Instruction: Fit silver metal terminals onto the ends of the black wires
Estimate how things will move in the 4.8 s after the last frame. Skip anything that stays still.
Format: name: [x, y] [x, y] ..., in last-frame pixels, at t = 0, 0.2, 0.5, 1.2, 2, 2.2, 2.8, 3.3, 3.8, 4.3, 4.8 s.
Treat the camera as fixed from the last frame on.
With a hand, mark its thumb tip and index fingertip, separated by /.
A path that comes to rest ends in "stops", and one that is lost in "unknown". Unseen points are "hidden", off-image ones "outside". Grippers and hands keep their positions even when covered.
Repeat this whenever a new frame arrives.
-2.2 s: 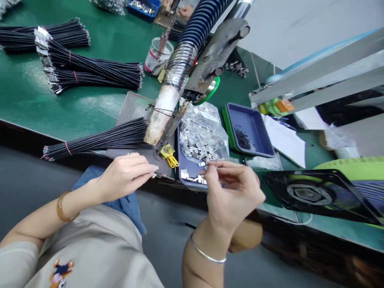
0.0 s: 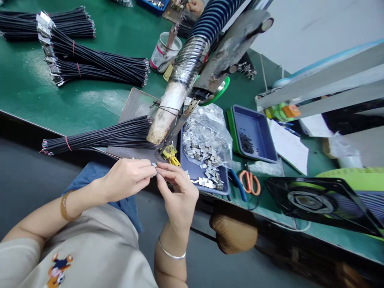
silver metal terminal: [154, 165] [156, 163] [170, 160] [164, 160] [160, 155] [160, 156] [162, 160] [160, 157] [161, 160] [164, 166] [164, 170]
left hand: [150, 172]/[150, 181] [153, 173]/[153, 176] [158, 168]/[156, 172] [156, 165]/[157, 167] [157, 157]/[158, 160] [157, 159]/[159, 162] [154, 163]/[156, 167] [156, 160]/[158, 162] [154, 163]/[156, 166] [161, 169]/[157, 173] [157, 174]/[158, 177]
right hand: [159, 174]/[155, 175] [159, 172]/[156, 174] [176, 173]/[172, 168] [165, 171]/[166, 172] [161, 162]/[162, 164] [161, 163]/[161, 167] [195, 177]/[203, 172] [162, 162]/[162, 163] [163, 165]/[164, 170] [165, 169]/[165, 170] [174, 172]/[174, 173]

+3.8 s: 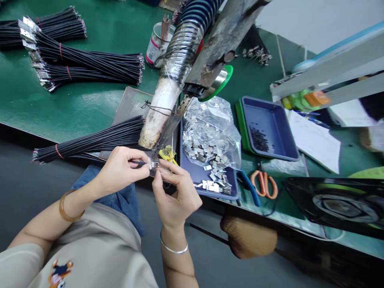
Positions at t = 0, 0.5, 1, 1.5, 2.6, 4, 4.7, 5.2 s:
silver metal terminal: [155, 165] [157, 171] [158, 175] [158, 170] [152, 163] [154, 190] hidden hidden
silver metal terminal: hidden hidden hidden hidden hidden hidden [209, 164] [152, 168]
thin silver solder wire: hidden hidden hidden hidden [168, 149] [213, 169] hidden hidden
left hand: [147, 168]/[150, 171] [153, 175]/[150, 180] [150, 181]/[152, 183] [143, 178]/[156, 179] [147, 163]/[146, 170] [148, 191]/[149, 194] [141, 169]/[144, 170] [148, 174]/[145, 180]
right hand: [157, 170]/[157, 176] [159, 174]/[158, 176] [168, 178]/[168, 179] [153, 176]/[151, 182] [154, 167]/[153, 172] [227, 199]/[217, 175] [211, 162]/[214, 169] [154, 173]/[151, 175]

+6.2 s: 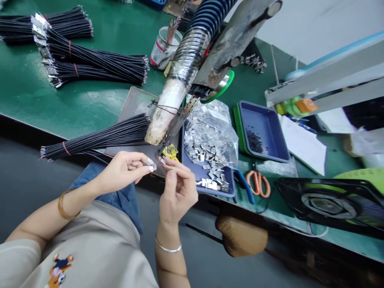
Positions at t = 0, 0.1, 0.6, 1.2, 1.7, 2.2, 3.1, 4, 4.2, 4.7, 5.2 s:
silver metal terminal: [162, 161] [169, 164] [158, 161] [159, 158] [159, 158] [159, 160] [160, 158] [158, 170] [161, 167] [162, 167] [159, 171]
thin silver solder wire: hidden [172, 151] [171, 150] [172, 148] [173, 146] [173, 146] hidden [172, 151] [173, 153] [178, 158] [183, 163]
left hand: [154, 170]/[152, 173] [155, 171]/[153, 174] [154, 165]/[153, 171] [155, 163]/[156, 166] [156, 162]/[156, 167] [155, 162]/[156, 169] [155, 162]/[153, 169] [154, 172]/[148, 181] [148, 172]/[150, 176] [148, 174]/[152, 178] [152, 173]/[153, 175]
right hand: [167, 171]/[163, 168] [170, 173]/[169, 171] [158, 171]/[159, 174] [158, 167]/[159, 170] [159, 165]/[161, 169] [159, 165]/[161, 172] [159, 164]/[160, 171] [166, 171]/[165, 171] [164, 174]/[164, 171] [173, 172]/[168, 178] [197, 184]/[198, 183]

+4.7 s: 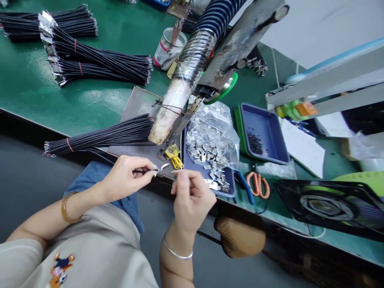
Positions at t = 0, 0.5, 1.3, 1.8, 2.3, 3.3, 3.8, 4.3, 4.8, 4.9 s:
silver metal terminal: [165, 166] [162, 169] [163, 158] [163, 157] [163, 180] hidden hidden hidden hidden hidden
silver metal terminal: hidden hidden hidden hidden hidden [203, 173] [166, 166] [161, 167] stops
thin silver solder wire: [181, 157] [186, 162] [178, 147] [180, 144] [217, 168] [197, 156] [177, 147] [175, 149] [174, 152] [173, 152]
left hand: [151, 172]/[154, 176] [156, 171]/[156, 174] [161, 160]/[159, 163] [159, 161]/[156, 164] [155, 179]/[153, 184] [153, 178]/[158, 180] [156, 168]/[154, 171] [154, 166]/[152, 168] [159, 173]/[158, 176] [158, 174]/[158, 176]
right hand: [177, 171]/[171, 176] [200, 183]/[202, 182] [163, 163]/[165, 169] [162, 167]/[161, 174] [228, 197]/[224, 193] [201, 170]/[207, 181] [168, 171]/[168, 173] [163, 173]/[164, 174] [169, 172]/[169, 175] [167, 171]/[166, 174]

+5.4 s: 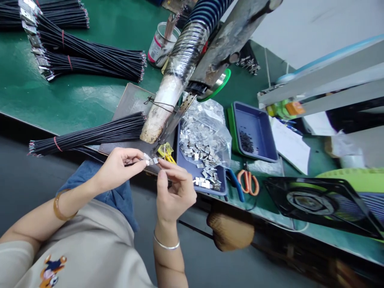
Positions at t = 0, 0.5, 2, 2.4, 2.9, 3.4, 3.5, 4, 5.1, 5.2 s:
silver metal terminal: [155, 161] [154, 158] [154, 157] [154, 157] [152, 159] [153, 170] [152, 169] [154, 166] [152, 158] [152, 158]
thin silver solder wire: [165, 150] [168, 146] hidden [170, 142] [168, 144] [166, 149] [164, 150] hidden [170, 142] [170, 142]
left hand: [149, 165]/[149, 168] [150, 161]/[152, 165] [149, 161]/[149, 164] [148, 160]/[148, 165] [145, 162]/[145, 167] [145, 173]/[144, 179] [147, 172]/[144, 180] [148, 168]/[148, 174] [147, 160]/[147, 165] [147, 160]/[147, 165]
right hand: [159, 170]/[159, 172] [154, 164]/[154, 167] [155, 165]/[156, 166] [155, 163]/[155, 166] [154, 165]/[154, 171] [159, 165]/[159, 171] [157, 168]/[154, 172] [160, 173]/[161, 168] [152, 168]/[153, 174] [153, 167]/[154, 174]

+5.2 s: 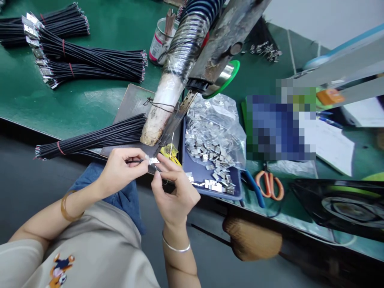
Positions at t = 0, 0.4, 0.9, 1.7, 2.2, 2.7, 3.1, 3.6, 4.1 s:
small bunch of black wires: [98, 158] [98, 158] [99, 159] [91, 153] [99, 159] [100, 159] [99, 160] [91, 160] [96, 158]
silver metal terminal: hidden hidden hidden [210, 161] [162, 164] [154, 166] [155, 164] [151, 168] [152, 164]
thin silver solder wire: [172, 144] [172, 143] hidden hidden hidden hidden hidden [166, 156] [170, 152]
left hand: [148, 163]/[149, 168] [147, 163]/[149, 169] [140, 181]/[143, 183] [134, 154]/[136, 158] [150, 171]/[152, 176] [151, 173]/[152, 177] [148, 173]/[149, 181] [150, 174]/[144, 175] [151, 167]/[149, 172]
right hand: [155, 170]/[156, 178] [155, 173]/[155, 180] [219, 183]/[222, 183] [210, 163]/[213, 171] [164, 170]/[161, 172] [156, 172]/[153, 173] [156, 172]/[153, 174] [157, 181]/[155, 181] [153, 176]/[152, 179]

